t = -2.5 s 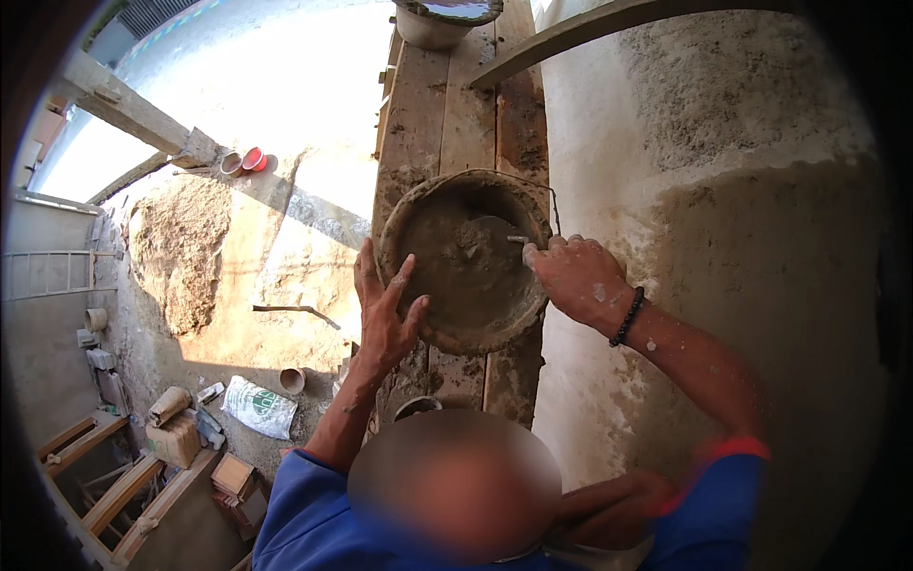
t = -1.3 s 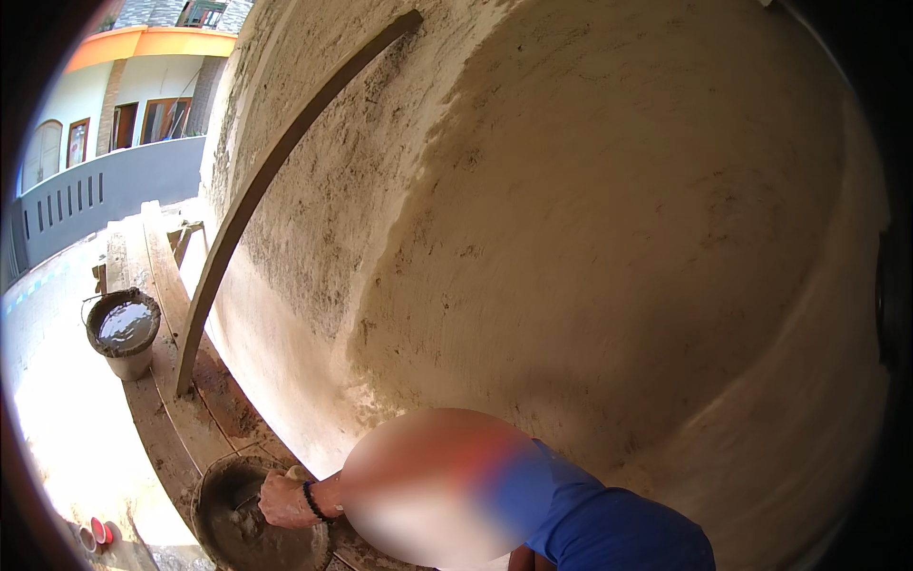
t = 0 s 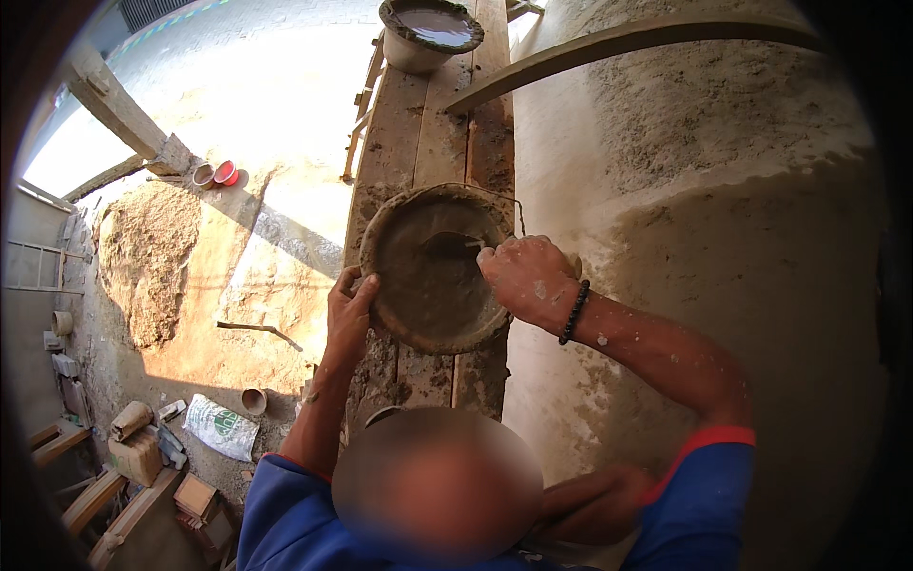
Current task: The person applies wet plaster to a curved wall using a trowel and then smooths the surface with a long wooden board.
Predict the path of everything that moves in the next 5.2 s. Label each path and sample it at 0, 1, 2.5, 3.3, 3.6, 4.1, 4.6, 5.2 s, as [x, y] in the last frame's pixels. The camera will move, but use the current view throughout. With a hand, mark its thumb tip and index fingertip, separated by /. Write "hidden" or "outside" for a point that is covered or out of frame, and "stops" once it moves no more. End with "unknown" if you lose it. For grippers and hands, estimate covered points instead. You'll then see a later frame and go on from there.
metal trowel with wooden handle: [459, 247] [472, 301] [474, 255] [493, 238] [463, 276] [480, 283] [464, 247] [499, 216]
right hand: [499, 277]/[498, 271] [482, 316]/[493, 312] [495, 289]/[497, 283] [536, 277]/[532, 257] [497, 314]/[497, 304] [507, 311]/[508, 307] [480, 283]/[484, 279] [508, 251]/[514, 246]

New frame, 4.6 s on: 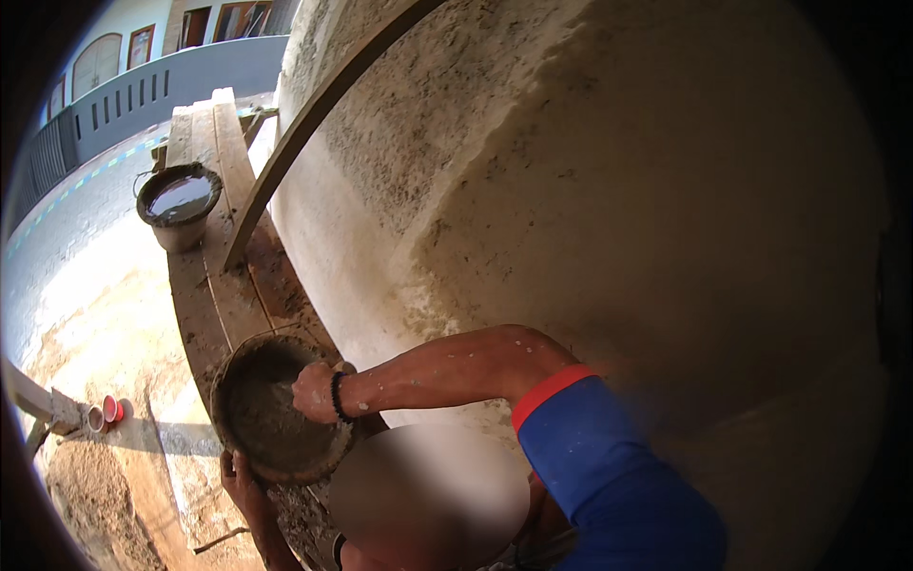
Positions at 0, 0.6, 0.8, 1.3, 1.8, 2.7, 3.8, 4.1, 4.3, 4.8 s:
metal trowel with wooden handle: [287, 390] [289, 352] [294, 402] [302, 385] [308, 386] [291, 411] [342, 341] [287, 383] [301, 409] [294, 354]
left hand: [238, 451]/[241, 443] [239, 446]/[245, 450] [237, 454]/[242, 455] [241, 448]/[247, 444] [243, 447]/[246, 442] [242, 453]/[245, 451] [263, 395]/[252, 391] [269, 483]/[261, 475] [274, 476]/[276, 473] [236, 441]/[239, 438]
right hand: [317, 409]/[319, 403] [314, 373]/[317, 365] [328, 409]/[327, 402] [335, 402]/[340, 398] [332, 391]/[323, 384] [332, 405]/[326, 399] [405, 361]/[397, 342] [318, 404]/[321, 397] [341, 416]/[344, 407] [326, 372]/[326, 365]

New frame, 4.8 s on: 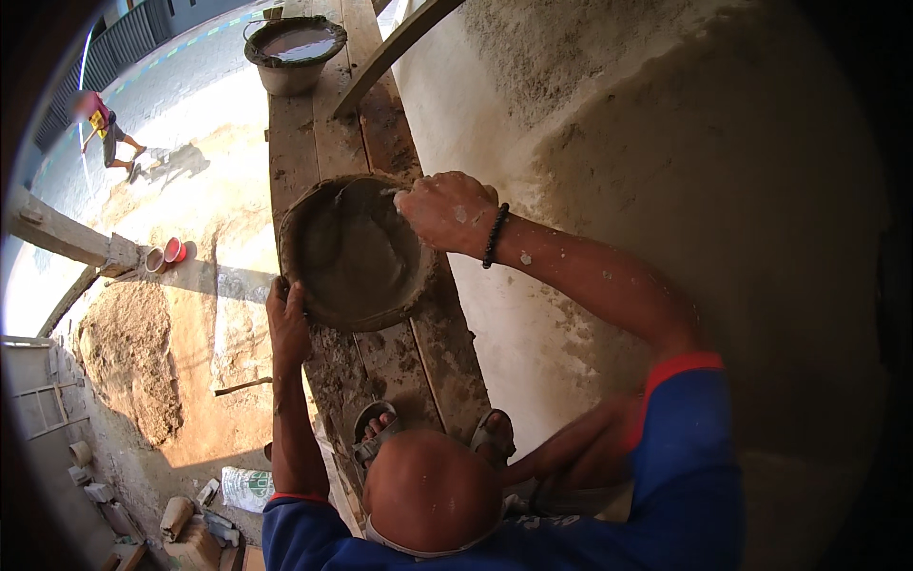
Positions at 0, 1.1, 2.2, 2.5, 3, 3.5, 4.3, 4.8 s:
metal trowel with wooden handle: [388, 198] [362, 257] [371, 240] [402, 201] [414, 269] [392, 257] [638, 126] [445, 225]
left hand: [294, 282]/[299, 280] [279, 263]/[288, 261] [288, 262]/[292, 266] [293, 262]/[295, 267] [304, 266]/[302, 268] [292, 274]/[291, 274] [283, 271]/[285, 266] [297, 271]/[297, 274]
right hand: [418, 225]/[420, 218] [406, 266]/[408, 258] [430, 262]/[420, 244] [461, 212]/[459, 188] [447, 269]/[448, 252] [442, 281]/[449, 264] [642, 160]/[647, 155] [513, 250]/[499, 229]

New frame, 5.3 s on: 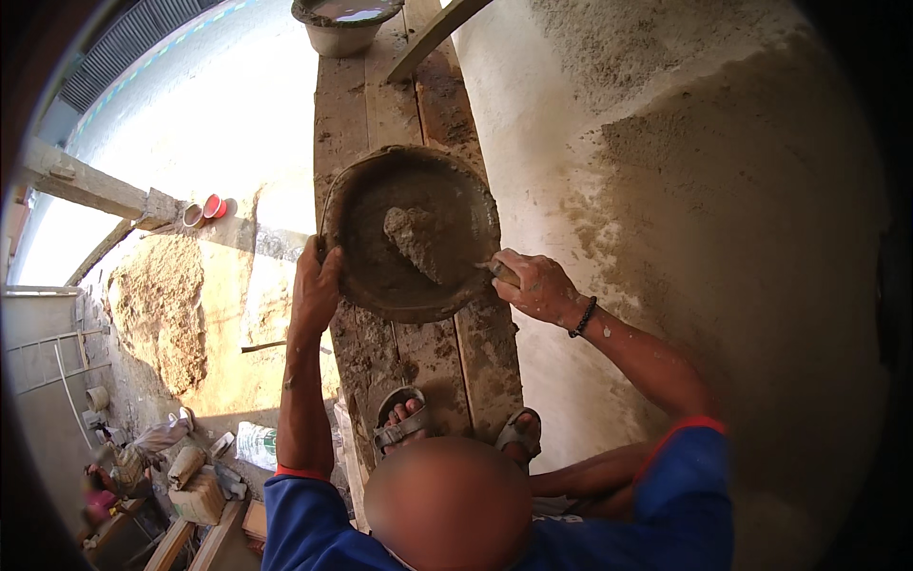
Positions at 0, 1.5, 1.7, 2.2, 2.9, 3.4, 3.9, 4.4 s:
metal trowel with wooden handle: [435, 248] [471, 247] [459, 261] [462, 223] [811, 131] [479, 229] [437, 246] [557, 260]
bucket of wet plaster: [411, 233] [414, 234] [420, 235] [401, 235] [407, 234] [410, 233] [404, 235] [389, 231]
left hand: [336, 247]/[337, 247] [334, 250]/[333, 248] [353, 249]/[350, 245] [321, 253]/[326, 248] [326, 248]/[327, 241] [336, 247]/[331, 242] [327, 252]/[328, 247] [310, 252]/[297, 239]
right hand: [498, 284]/[499, 258] [517, 254]/[509, 237] [490, 285]/[485, 261] [535, 276]/[538, 246] [814, 164]/[817, 156] [524, 254]/[519, 239] [502, 284]/[503, 264] [650, 334]/[648, 279]

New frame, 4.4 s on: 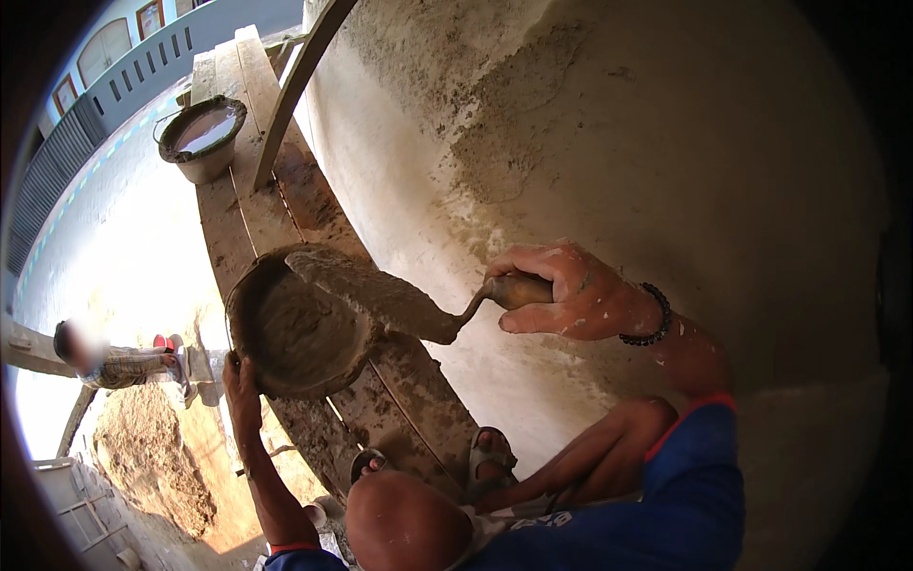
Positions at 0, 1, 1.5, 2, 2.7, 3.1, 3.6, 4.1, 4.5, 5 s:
metal trowel with wooden handle: [399, 301] [372, 327] [334, 302] [536, 157] [379, 269] [357, 339] [355, 242] [706, 15] [434, 238] [336, 329]
bucket of wet plaster: [302, 321] [317, 320] [303, 324] [298, 323] [325, 314] [314, 320] [308, 319] [315, 317] [307, 316] [300, 323]
left hand: [245, 360]/[232, 352] [267, 353]/[263, 349] [246, 365]/[238, 357] [244, 361]/[238, 350] [272, 347]/[269, 344] [264, 355]/[260, 351] [254, 369]/[256, 358] [344, 371]/[334, 354] [333, 365]/[318, 358] [293, 375]/[287, 358]
right hand: [513, 326]/[494, 279] [388, 330]/[382, 319] [408, 321]/[405, 296] [631, 198]/[607, 185] [440, 276]/[430, 261] [391, 343]/[381, 324] [471, 270]/[465, 223] [723, 57]/[721, 55] [515, 249]/[497, 214] [368, 334]/[361, 321]

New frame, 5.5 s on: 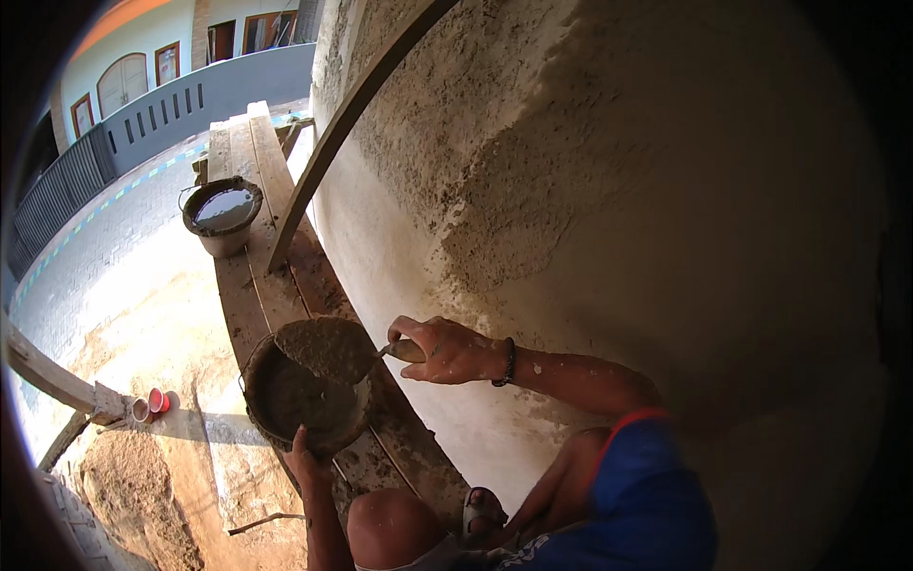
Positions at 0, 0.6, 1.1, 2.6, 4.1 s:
metal trowel with wooden handle: [340, 350] [732, 83] [401, 355] [533, 125] [796, 117]
bucket of wet plaster: [310, 391] [335, 386] [339, 396] [338, 420] [750, 50]
left hand: [302, 432]/[304, 426] [337, 435]/[333, 427] [328, 438]/[328, 436] [311, 460]/[315, 448] unknown
right hand: [406, 370]/[400, 342] [739, 128]/[742, 120] [454, 357]/[450, 352] [697, 188]/[657, 132] [865, 209]/[827, 174]

